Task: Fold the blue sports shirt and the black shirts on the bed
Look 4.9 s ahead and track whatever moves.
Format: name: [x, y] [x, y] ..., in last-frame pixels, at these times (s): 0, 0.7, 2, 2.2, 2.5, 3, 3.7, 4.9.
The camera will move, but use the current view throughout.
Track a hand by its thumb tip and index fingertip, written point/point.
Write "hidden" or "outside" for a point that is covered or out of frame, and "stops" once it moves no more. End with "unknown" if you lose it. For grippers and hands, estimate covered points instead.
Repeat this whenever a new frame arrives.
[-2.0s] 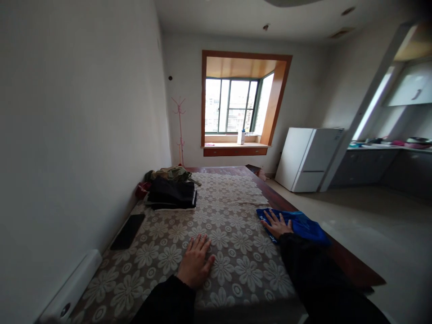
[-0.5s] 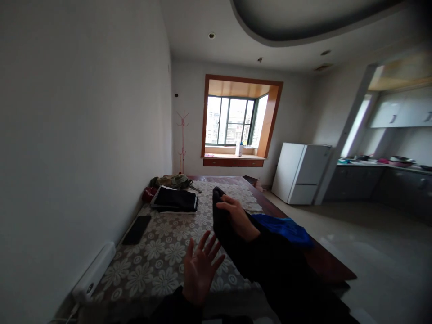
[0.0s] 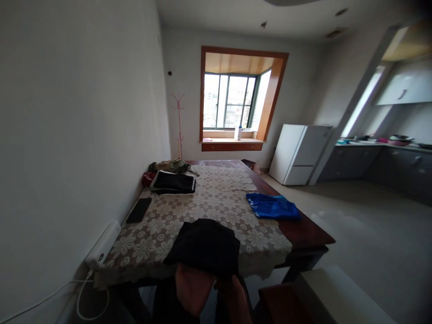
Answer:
black T-shirt with chest logo: [205, 247] [208, 257] [199, 197] [198, 207] [198, 206] [199, 206] [200, 203] [200, 226]
left hand: [187, 253]/[207, 243] [227, 302]/[228, 265] [158, 203]/[153, 196] [161, 207]/[155, 198] [162, 200]/[159, 197] [160, 201]/[160, 193] [158, 197]/[157, 196] [162, 200]/[161, 196]
right hand: [232, 277]/[222, 284] [244, 284]/[233, 275] [237, 195]/[236, 189] [236, 202]/[235, 192] [237, 200]/[235, 195] [239, 200]/[236, 195] [246, 201]/[245, 200] [240, 198]/[242, 192]

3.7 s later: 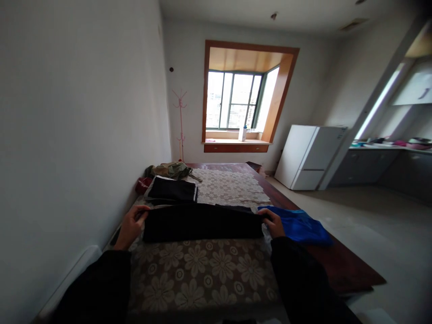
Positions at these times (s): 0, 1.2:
black T-shirt with chest logo: [203, 222] [203, 249]
right hand: [263, 220]/[260, 217] [251, 210]/[253, 203]

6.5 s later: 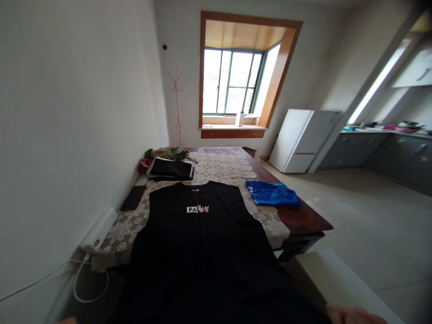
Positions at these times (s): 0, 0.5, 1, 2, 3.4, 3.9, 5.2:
black T-shirt with chest logo: hidden [201, 245] [201, 235] [201, 236] [200, 242] [202, 239] [200, 236]

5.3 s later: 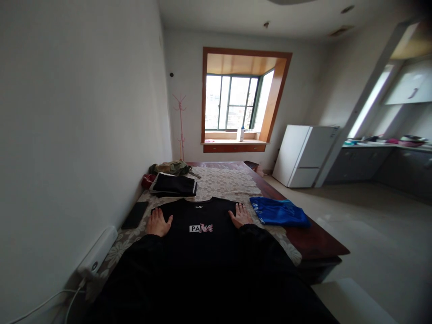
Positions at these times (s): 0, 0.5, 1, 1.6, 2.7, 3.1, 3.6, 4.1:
left hand: [170, 216]/[159, 210] [170, 216]/[157, 210] [170, 215]/[162, 209] [160, 221]/[156, 214] [137, 256]/[142, 250] [138, 256]/[144, 246] [171, 229]/[169, 219] [172, 226]/[167, 217]
right hand: [230, 211]/[237, 204] [231, 211]/[240, 204] [228, 211]/[233, 204] [247, 213]/[245, 209] [266, 242]/[261, 243] [266, 244]/[257, 242] [235, 224]/[233, 213] [233, 221]/[238, 213]

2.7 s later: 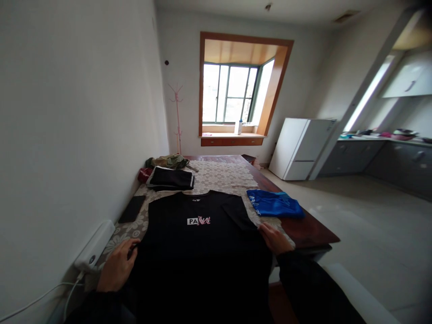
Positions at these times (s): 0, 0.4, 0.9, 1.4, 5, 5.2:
black T-shirt with chest logo: [201, 256] [202, 253] [202, 255] [200, 255] [202, 237] [201, 229]
left hand: [136, 248]/[141, 243] [136, 249]/[142, 239] [169, 222]/[166, 212] [170, 218]/[164, 210] [126, 207]/[126, 206] [151, 193]/[152, 195]
right hand: [262, 232]/[258, 233] [262, 234]/[254, 233] [232, 216]/[231, 205] [231, 213]/[236, 205] [275, 194]/[272, 193] [244, 189]/[244, 192]

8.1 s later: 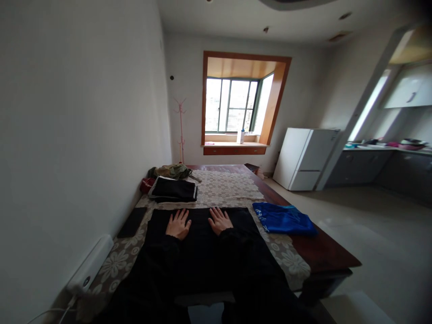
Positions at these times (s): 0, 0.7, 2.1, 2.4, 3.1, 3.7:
black T-shirt with chest logo: [200, 243] [204, 247] [205, 240] [203, 233] stops
left hand: [188, 221]/[188, 212] [166, 263]/[170, 242] [129, 249]/[131, 251] [151, 215]/[151, 218] [183, 224]/[184, 216] [203, 230]/[202, 218]
right hand: [210, 219]/[211, 210] [245, 257]/[242, 238] [286, 240]/[280, 238] [253, 212]/[251, 211] [227, 222]/[223, 214] [206, 228]/[205, 217]

